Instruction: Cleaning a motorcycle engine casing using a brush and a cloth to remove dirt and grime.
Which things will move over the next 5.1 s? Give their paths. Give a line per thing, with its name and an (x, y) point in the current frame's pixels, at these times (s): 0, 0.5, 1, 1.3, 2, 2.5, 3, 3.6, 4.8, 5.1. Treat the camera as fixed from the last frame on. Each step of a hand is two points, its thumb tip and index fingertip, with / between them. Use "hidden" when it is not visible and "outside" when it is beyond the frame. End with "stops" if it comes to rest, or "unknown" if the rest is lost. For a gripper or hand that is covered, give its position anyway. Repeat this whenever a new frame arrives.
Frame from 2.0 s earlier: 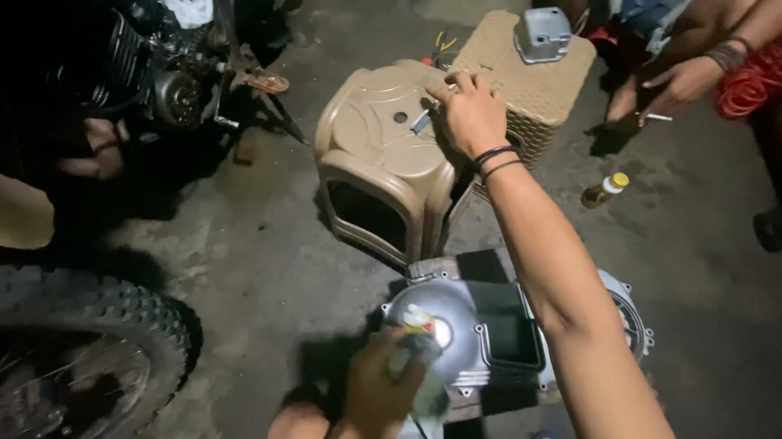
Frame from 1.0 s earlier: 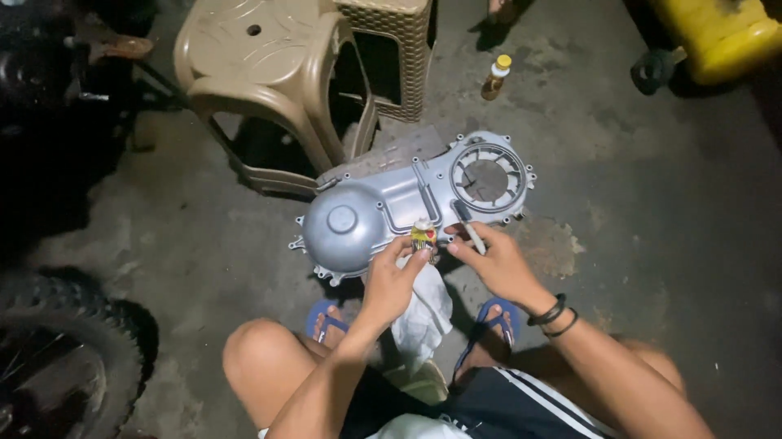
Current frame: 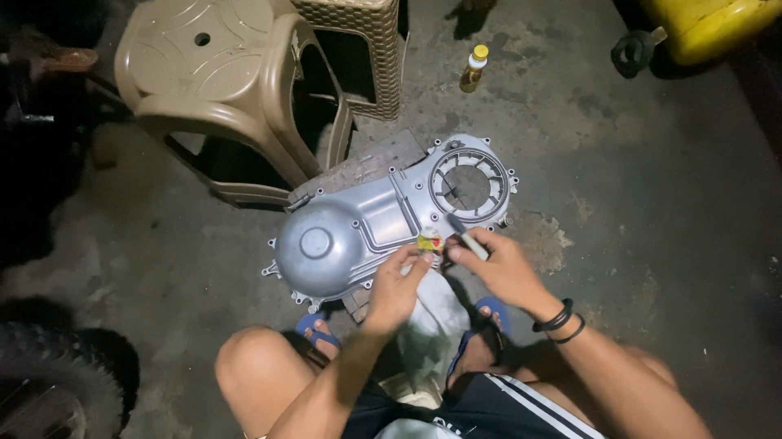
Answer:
white toothbrush with dark bristles: (470, 241) (471, 214) (450, 176) (435, 180) (430, 176) (432, 181) (435, 180) (434, 181) (446, 208) (447, 208)
white cloth rag: (431, 327) (433, 352) (405, 370) (400, 367) (386, 354) (227, 104) (360, 157) (371, 155) stops
small yellow and red sachet: (429, 244) (461, 231) (442, 197) (432, 201) (429, 199) (430, 203) (431, 200) (432, 201) (441, 228) (442, 228)
left hand: (429, 258)/(432, 254) (447, 291)/(445, 272) (418, 310)/(420, 287) (411, 314)/(412, 289) (391, 295)/(393, 292) (191, 99)/(156, 82) (340, 149)/(330, 141) (371, 172)/(368, 161) (359, 172)/(364, 167) (357, 175)/(367, 170)
right hand: (453, 255)/(455, 250) (461, 222)/(469, 236) (446, 190)/(468, 197) (433, 194)/(450, 193) (434, 192)/(449, 185) (437, 192)/(445, 189) (439, 190)/(446, 183) (440, 192)/(447, 185) (444, 221)/(457, 222) (448, 221)/(457, 220)

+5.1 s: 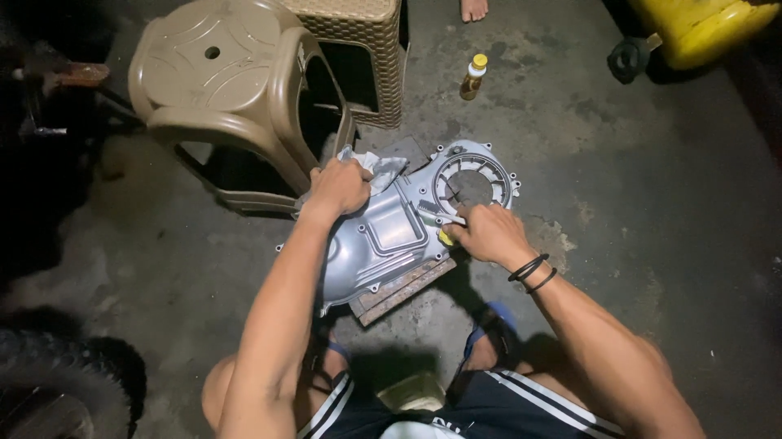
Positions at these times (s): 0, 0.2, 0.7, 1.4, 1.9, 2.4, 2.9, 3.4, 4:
white toothbrush with dark bristles: (451, 217) (451, 217) (449, 219) (485, 210) (498, 195) (465, 145) (241, 60) (246, 55) (468, 192)
white cloth rag: (376, 169) (378, 169) (380, 170) (382, 171) (375, 168) (301, 108) (220, 85) (214, 82) (208, 77)
small yellow and red sachet: (446, 237) (446, 237) (446, 238) (469, 225) (471, 212) (438, 159) (247, 80) (236, 65) (231, 55)
left hand: (362, 185)/(372, 181) (365, 185)/(373, 181) (367, 188)/(373, 181) (365, 172)/(365, 158) (357, 177)/(348, 160) (273, 125)/(266, 106) (219, 98)/(205, 84) (228, 91)/(197, 72) (335, 221)/(328, 197)
right hand: (452, 230)/(461, 229) (455, 232)/(461, 228) (454, 231)/(463, 229) (476, 223)/(482, 230) (473, 201)/(475, 218) (446, 166)/(446, 161) (240, 80)/(248, 67) (241, 66)/(245, 54) (485, 212)/(475, 195)

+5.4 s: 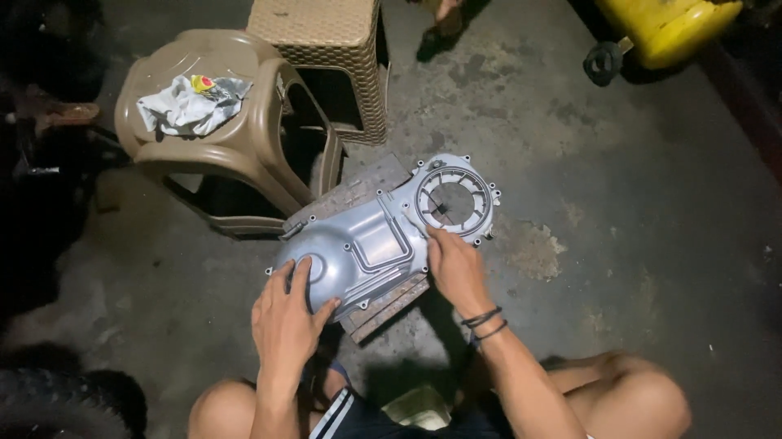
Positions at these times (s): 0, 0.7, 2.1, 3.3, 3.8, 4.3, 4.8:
white toothbrush with dark bristles: (423, 229) (420, 233) (433, 259) (446, 262) (440, 253) (454, 250) (437, 236)
right hand: (432, 246)/(430, 229) (432, 248)/(430, 235) (445, 275)/(443, 260) (464, 281)/(459, 266) (460, 270)/(453, 256) (475, 267)/(468, 253) (453, 250)/(453, 240)

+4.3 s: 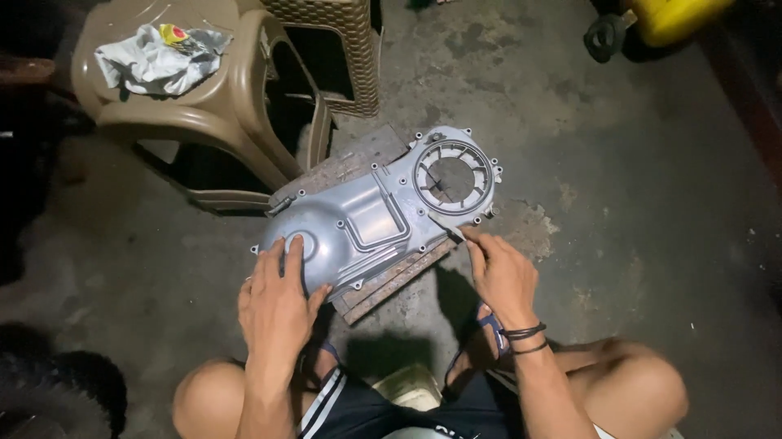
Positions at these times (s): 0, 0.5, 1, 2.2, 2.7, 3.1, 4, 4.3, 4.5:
white toothbrush with dark bristles: (452, 229) (435, 214) (453, 231) (445, 238) (439, 238) (467, 231) (442, 233) (441, 238) (451, 236)
right hand: (474, 247)/(467, 233) (452, 229)/(452, 218) (470, 245)/(468, 237) (463, 254)/(463, 252) (459, 250)/(459, 241) (492, 237)/(495, 232) (462, 244)/(470, 242) (459, 247)/(465, 248) (469, 249)/(480, 253)

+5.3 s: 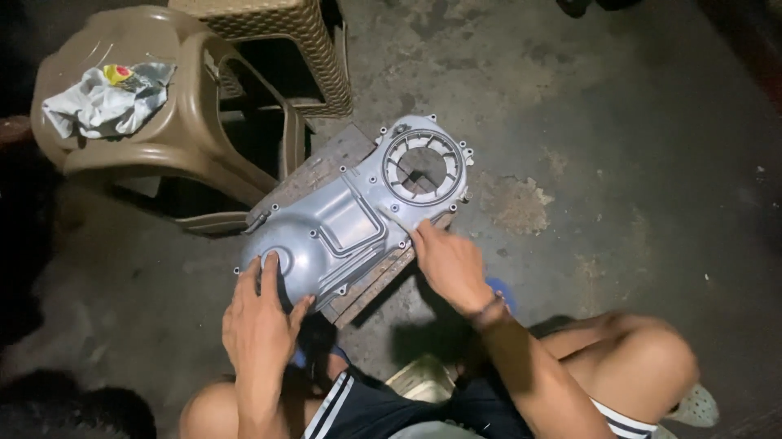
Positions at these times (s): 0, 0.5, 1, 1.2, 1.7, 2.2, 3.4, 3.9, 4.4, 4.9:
white toothbrush with dark bristles: (403, 224) (409, 236) (393, 201) (417, 233) (400, 221) (374, 190) (378, 195) (407, 221) (405, 209) (398, 210)
left hand: (309, 301)/(271, 257) (314, 300)/(278, 254) (319, 295)/(281, 251) (329, 281)/(301, 238) (355, 265)/(319, 223) (357, 266)/(321, 226) (356, 271)/(322, 229) stops
right hand: (415, 236)/(424, 234) (422, 245)/(432, 253) (402, 209)/(413, 211) (421, 243)/(429, 239) (418, 236)/(418, 236) (395, 207)/(394, 205) (403, 207)/(401, 210) (427, 242)/(431, 242) (404, 222)/(418, 222) (402, 225)/(411, 224)

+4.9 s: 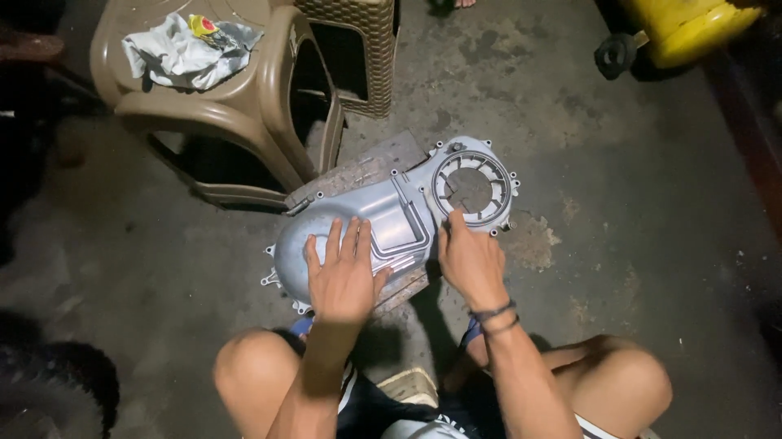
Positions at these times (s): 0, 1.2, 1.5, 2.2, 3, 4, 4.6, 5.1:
white toothbrush with dark bristles: (441, 216) (433, 210) (446, 247) (439, 243) (441, 249) (451, 252) (465, 240) (473, 239)
left hand: (388, 271)/(366, 224) (368, 263)/(340, 226) (368, 265)/(341, 227) (375, 268)/(348, 229) (380, 271)/(353, 233) (381, 276)/(356, 235) (376, 275)/(353, 234) (308, 255)/(306, 228)
right hand: (444, 231)/(449, 232) (445, 227)/(450, 223) (462, 264)/(468, 266) (451, 259)/(457, 258) (458, 268)/(463, 268) (468, 267)/(472, 265) (484, 257)/(494, 254) (489, 250)/(496, 252)

